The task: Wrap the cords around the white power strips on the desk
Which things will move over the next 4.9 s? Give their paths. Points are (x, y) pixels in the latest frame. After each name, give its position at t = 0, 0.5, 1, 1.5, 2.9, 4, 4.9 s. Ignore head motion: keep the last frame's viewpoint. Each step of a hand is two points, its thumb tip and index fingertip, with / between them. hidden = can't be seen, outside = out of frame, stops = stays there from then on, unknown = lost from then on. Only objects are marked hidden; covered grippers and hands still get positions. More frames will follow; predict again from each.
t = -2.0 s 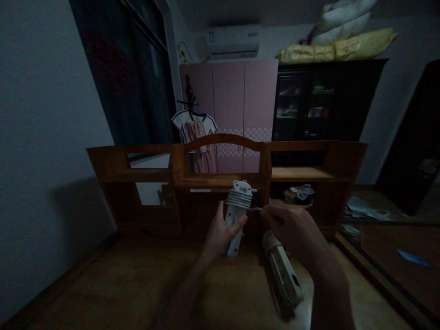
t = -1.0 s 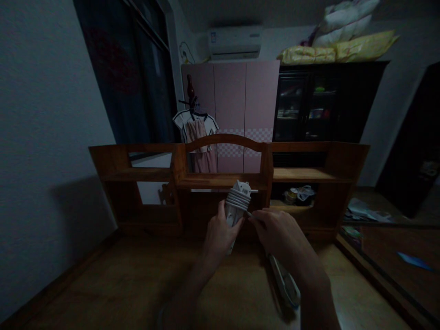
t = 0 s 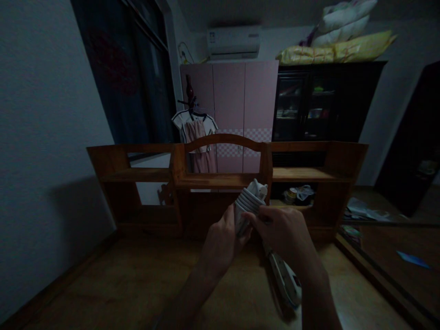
white power strip with cord: (245, 213) (256, 225) (245, 213) (229, 207) (271, 238) (246, 217) (256, 224)
left hand: (247, 229)/(238, 207) (263, 250)/(261, 213) (248, 229)/(241, 203) (223, 223)/(224, 196) (277, 276)/(260, 208) (254, 223)/(253, 215) (267, 238)/(259, 214)
right hand: (249, 214)/(263, 226) (263, 211)/(280, 227) (257, 221)/(261, 229) (277, 228)/(278, 238) (293, 231)/(287, 226) (276, 234)/(268, 215) (277, 247)/(277, 226)

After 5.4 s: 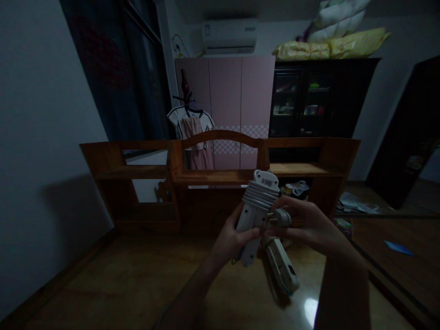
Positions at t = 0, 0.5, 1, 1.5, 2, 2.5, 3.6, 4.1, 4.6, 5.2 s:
white power strip with cord: (254, 217) (254, 218) (255, 218) (255, 218) (255, 218) (252, 216) (246, 212) (232, 200) (228, 199) (228, 199)
left hand: (263, 229)/(257, 208) (264, 229)/(257, 209) (263, 230)/(257, 210) (265, 229)/(257, 208) (264, 230)/(257, 208) (262, 227)/(255, 205) (257, 219)/(249, 202) (244, 207)/(230, 192) (244, 209)/(214, 191) (240, 206)/(219, 188)
right hand: (273, 236)/(273, 218) (273, 235)/(273, 218) (272, 235)/(275, 218) (271, 234)/(274, 218) (271, 235)/(274, 219) (269, 232)/(269, 215) (259, 221)/(261, 212) (245, 204)/(247, 194) (243, 202)/(242, 191) (239, 202)/(242, 187)

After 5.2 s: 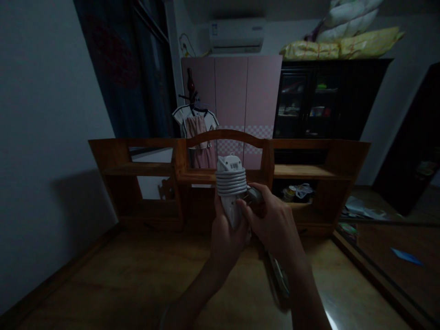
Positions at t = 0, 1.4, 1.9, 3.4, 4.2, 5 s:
white power strip with cord: (232, 199) (223, 199) (223, 198) (219, 191) (221, 193) (235, 197)
left hand: (245, 207)/(224, 188) (238, 209)/(204, 188) (238, 212)/(201, 186) unknown
right hand: (244, 202)/(247, 187) (240, 214)/(241, 186) (249, 213)/(241, 187) (226, 205)/(235, 179) (234, 208)/(237, 177) (237, 198)/(247, 169)

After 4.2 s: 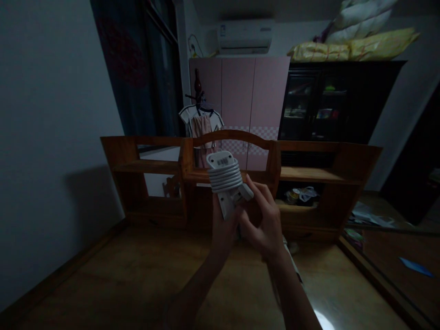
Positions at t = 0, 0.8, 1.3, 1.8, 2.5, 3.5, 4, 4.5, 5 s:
white power strip with cord: (229, 192) (242, 197) (236, 197) (246, 199) (287, 236) (320, 263) (330, 271) (329, 268) (327, 266)
left hand: (241, 202)/(226, 185) (252, 209)/(236, 188) (248, 207)/(219, 186) (256, 211)/(239, 189) (301, 257)/(273, 219) (229, 259)/(231, 245) (231, 262)/(232, 252) (234, 266)/(235, 256) (234, 266)/(236, 257)
right hand: (242, 208)/(246, 177) (245, 198)/(255, 170) (242, 200)/(246, 179) (247, 195)/(251, 181) (290, 230)/(286, 221) unknown

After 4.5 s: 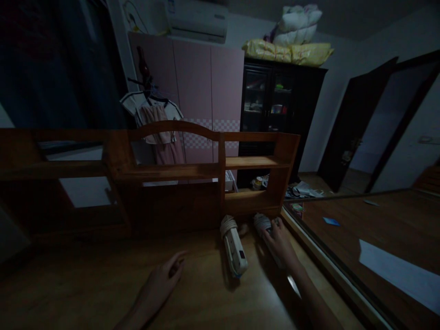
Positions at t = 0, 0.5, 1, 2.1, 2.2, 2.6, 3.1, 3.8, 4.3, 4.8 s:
left hand: (183, 262)/(187, 252) (183, 263)/(188, 253) (183, 265)/(189, 255) (187, 265)/(192, 261) stops

